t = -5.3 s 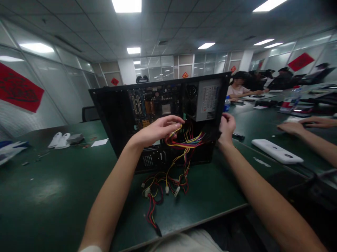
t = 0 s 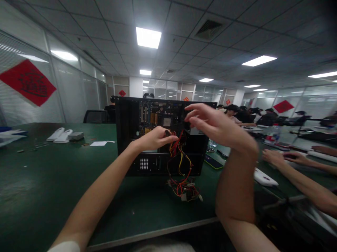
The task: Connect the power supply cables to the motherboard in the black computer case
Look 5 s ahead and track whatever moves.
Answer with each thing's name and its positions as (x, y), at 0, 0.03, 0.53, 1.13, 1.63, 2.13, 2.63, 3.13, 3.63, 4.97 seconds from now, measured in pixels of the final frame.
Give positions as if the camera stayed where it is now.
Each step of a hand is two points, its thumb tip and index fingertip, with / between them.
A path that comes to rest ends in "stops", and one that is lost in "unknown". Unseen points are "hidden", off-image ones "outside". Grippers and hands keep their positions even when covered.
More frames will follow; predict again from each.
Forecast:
left hand: (179, 140)/(169, 146) (178, 140)/(168, 145) (166, 137)/(161, 143) (169, 140)/(172, 125) (165, 152)/(169, 134) (163, 149)/(164, 138) (164, 131)/(161, 138) (164, 134)/(162, 140) (163, 145)/(161, 150) (164, 144)/(161, 145)
right hand: (191, 123)/(185, 115) (185, 124)/(179, 118) (168, 130)/(162, 128) (166, 131)/(160, 130) (157, 136)/(151, 135) (155, 142)/(146, 137) (162, 123)/(161, 118) (167, 132)/(167, 132) (167, 142)/(168, 142) (168, 142)/(168, 141)

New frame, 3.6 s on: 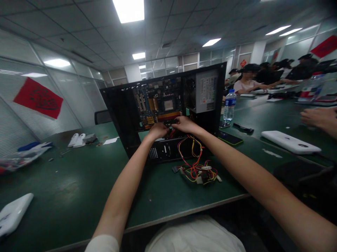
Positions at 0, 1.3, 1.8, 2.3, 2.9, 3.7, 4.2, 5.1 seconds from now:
multicolored power supply cable bundle: (189, 149) (190, 149) (190, 149) (189, 148) (187, 149) (186, 148) (185, 148) (195, 155)
left hand: (169, 130)/(168, 135) (169, 128)/(167, 130) (169, 129)/(167, 133) (169, 129)/(167, 132) (168, 126)/(166, 130) (167, 126)/(164, 125) (167, 125)/(164, 125) (166, 154)/(155, 161)
right hand: (172, 125)/(174, 125) (174, 125)/(173, 125) (172, 127)/(172, 126) (172, 126)/(169, 125) (172, 126)/(168, 126) (177, 126)/(176, 126) (177, 125)/(177, 125) (185, 138)/(185, 139)

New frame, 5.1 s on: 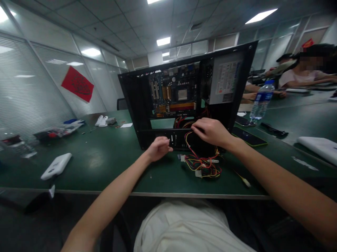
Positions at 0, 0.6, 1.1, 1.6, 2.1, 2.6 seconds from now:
multicolored power supply cable bundle: (198, 146) (196, 144) (196, 145) (194, 144) (192, 141) (186, 146)
left hand: (169, 140)/(159, 145) (160, 115)/(149, 125) (162, 105)/(151, 109) (153, 113)/(167, 94) (139, 97)/(164, 109) (156, 114)/(163, 109)
right hand: (192, 128)/(193, 130) (190, 129)/(190, 130) (189, 127)/(189, 129) (191, 129)/(191, 130) (191, 122)/(194, 127) (172, 96)/(186, 104)

